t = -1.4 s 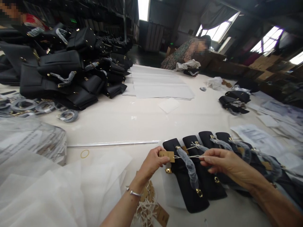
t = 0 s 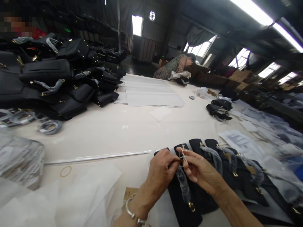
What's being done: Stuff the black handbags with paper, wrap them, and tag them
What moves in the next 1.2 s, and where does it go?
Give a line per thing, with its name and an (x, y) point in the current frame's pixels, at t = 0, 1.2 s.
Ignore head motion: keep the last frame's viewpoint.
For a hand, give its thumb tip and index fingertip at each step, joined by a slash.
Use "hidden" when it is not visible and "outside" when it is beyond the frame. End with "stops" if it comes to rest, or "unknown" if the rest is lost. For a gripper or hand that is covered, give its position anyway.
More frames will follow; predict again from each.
left hand: (177, 161)/(180, 163) (163, 153)/(166, 158)
right hand: (185, 155)/(179, 150) (175, 152)/(175, 153)

